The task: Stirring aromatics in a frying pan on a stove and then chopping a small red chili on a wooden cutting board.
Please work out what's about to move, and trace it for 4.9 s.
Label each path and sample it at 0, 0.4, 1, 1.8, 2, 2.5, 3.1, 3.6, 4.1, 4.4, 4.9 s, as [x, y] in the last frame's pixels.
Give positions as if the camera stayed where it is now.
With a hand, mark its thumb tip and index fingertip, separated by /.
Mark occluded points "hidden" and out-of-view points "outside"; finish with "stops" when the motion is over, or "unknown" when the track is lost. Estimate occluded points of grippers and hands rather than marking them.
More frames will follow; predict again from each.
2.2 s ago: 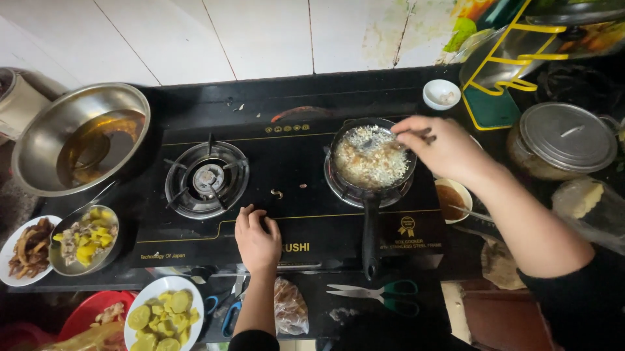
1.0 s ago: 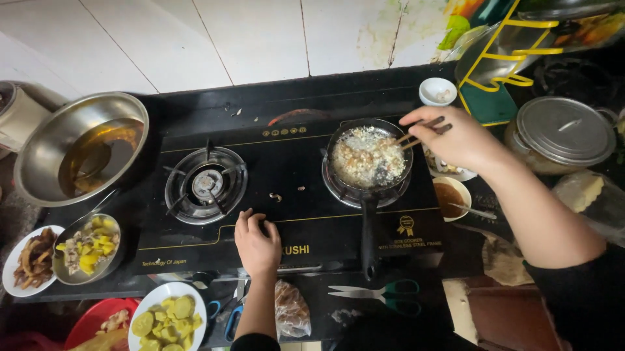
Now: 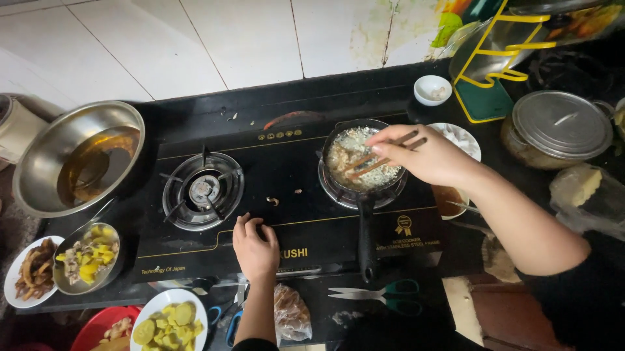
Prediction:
pair of wooden chopsticks: [387, 155] [390, 136] [395, 126] [406, 134] [402, 152] [419, 139] [427, 139] [406, 162] [407, 159] [416, 142] [409, 155]
right hand: [377, 147]/[369, 142] [380, 132]/[373, 129] [386, 117]/[381, 109] [397, 126]/[391, 121] [389, 147]/[382, 142] [414, 134]/[408, 128] [418, 133]/[412, 124] [399, 151]/[394, 146] [395, 153]/[386, 150] [407, 136]/[401, 130] [406, 151]/[396, 144]

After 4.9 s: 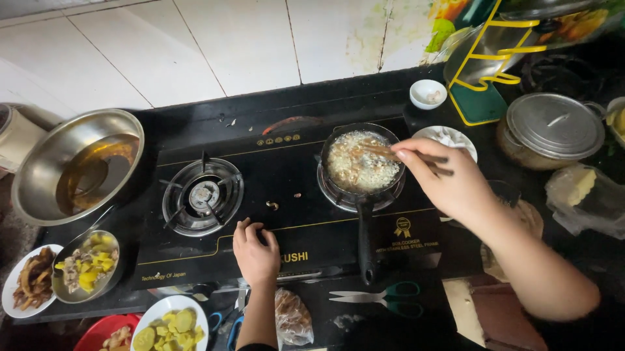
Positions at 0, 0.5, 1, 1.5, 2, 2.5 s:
pair of wooden chopsticks: [405, 157] [403, 209] [448, 223] hidden hidden hidden
left hand: [263, 232]/[261, 227] [263, 230]/[260, 224] [267, 230]/[263, 220] outside outside outside
right hand: [402, 152]/[392, 146] [414, 245]/[405, 227] [439, 253]/[430, 233] unknown

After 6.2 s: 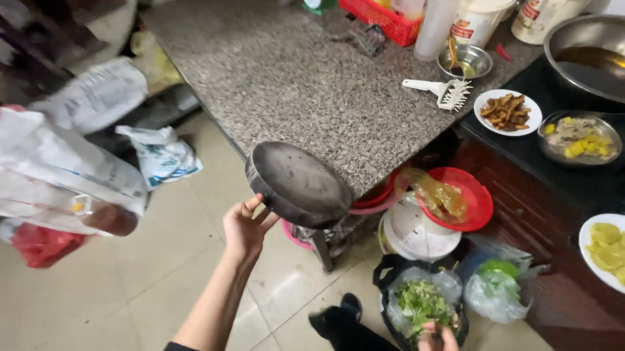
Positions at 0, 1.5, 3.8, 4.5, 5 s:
round dark wooden cutting board: [299, 184] [298, 161] stops
small red chilies: hidden [450, 214] [456, 188] [303, 161] [295, 168]
right hand: [421, 337]/[424, 327] [455, 219]/[452, 221] [461, 194]/[457, 197] [310, 169]/[309, 174] [293, 172]/[297, 171]

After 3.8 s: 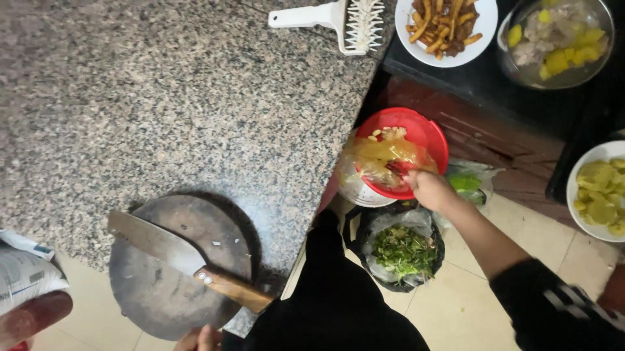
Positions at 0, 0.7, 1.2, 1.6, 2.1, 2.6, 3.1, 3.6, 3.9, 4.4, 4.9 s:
cleaver with wooden handle: [186, 260] [186, 260] [186, 260] [186, 260] [186, 260] [186, 260] [186, 260] [186, 260] [186, 260] [173, 261] [227, 252]
small red chilies: [399, 171] [184, 308] [183, 289] [170, 308] [163, 308] [159, 310] [157, 299] [165, 299] [165, 303] [165, 301] [180, 287]
left hand: [207, 326]/[222, 337] [173, 329]/[174, 310] [143, 319]/[143, 315] [167, 314]/[166, 309] [161, 322]/[168, 317] [159, 315]/[166, 320] [159, 297]/[156, 311] [163, 310]/[160, 308] [168, 315]/[160, 307] [175, 311]/[161, 304] [183, 299]/[179, 295]
right hand: [409, 182]/[404, 179] [202, 303]/[206, 298] [182, 305]/[189, 289] [173, 326]/[190, 314] [163, 320]/[175, 304] [172, 310]/[177, 302] [178, 306]/[183, 295] [174, 300]/[188, 293] [180, 306]/[183, 297] [175, 296]/[173, 282] [224, 296]/[235, 284]

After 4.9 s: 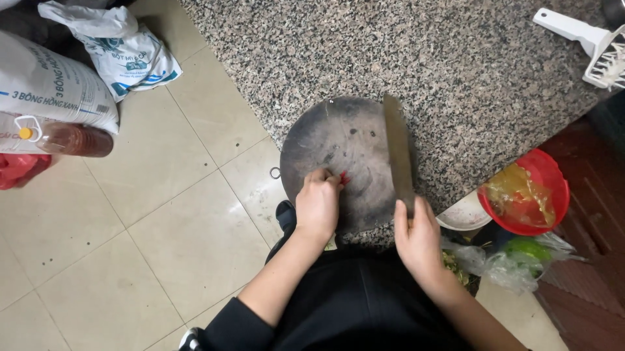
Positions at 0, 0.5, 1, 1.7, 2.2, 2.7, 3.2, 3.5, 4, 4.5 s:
cleaver with wooden handle: [402, 175] [352, 185] [349, 179] [426, 183] [390, 182] [359, 180] [355, 174] stops
small red chilies: [342, 179] [345, 178] [346, 173] [350, 181] [352, 179] hidden hidden hidden [359, 171] [359, 171]
left hand: [342, 190]/[337, 185] [338, 183]/[335, 188] [336, 182]/[338, 187] [350, 192]/[346, 190] [352, 182]/[347, 185] [353, 180]/[349, 183] [350, 180]/[350, 180] [347, 181]/[349, 181] stops
right hand: [399, 206]/[402, 203] [367, 212]/[369, 205] [362, 206]/[364, 195] [423, 212]/[424, 209] [397, 211]/[399, 201] [383, 218]/[379, 202] [380, 208]/[373, 191] [379, 208]/[373, 188] [379, 210]/[372, 190] [379, 212]/[371, 193]

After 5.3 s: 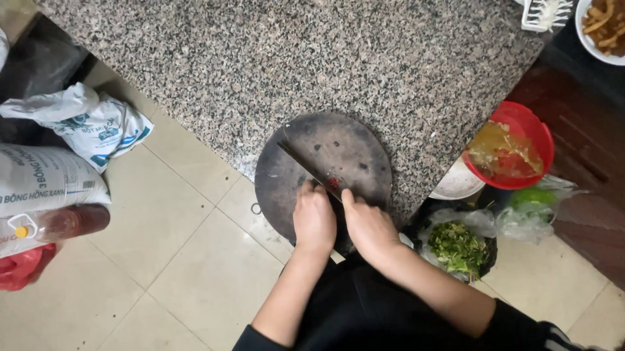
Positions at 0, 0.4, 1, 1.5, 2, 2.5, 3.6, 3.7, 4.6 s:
left hand: [337, 197]/[322, 199] [323, 197]/[321, 200] [329, 201]/[320, 194] [318, 193]/[316, 195] [315, 197]/[318, 201] [313, 198]/[319, 200] [312, 200]/[313, 201] [311, 202]/[313, 203] [320, 199]/[317, 201]
right hand: [359, 213]/[349, 194] [358, 218]/[349, 201] [344, 205]/[348, 191] [357, 218]/[350, 196] [358, 218]/[348, 199] [357, 215]/[348, 197] [354, 217]/[345, 197] [356, 226]/[346, 205] [342, 219]/[347, 208]

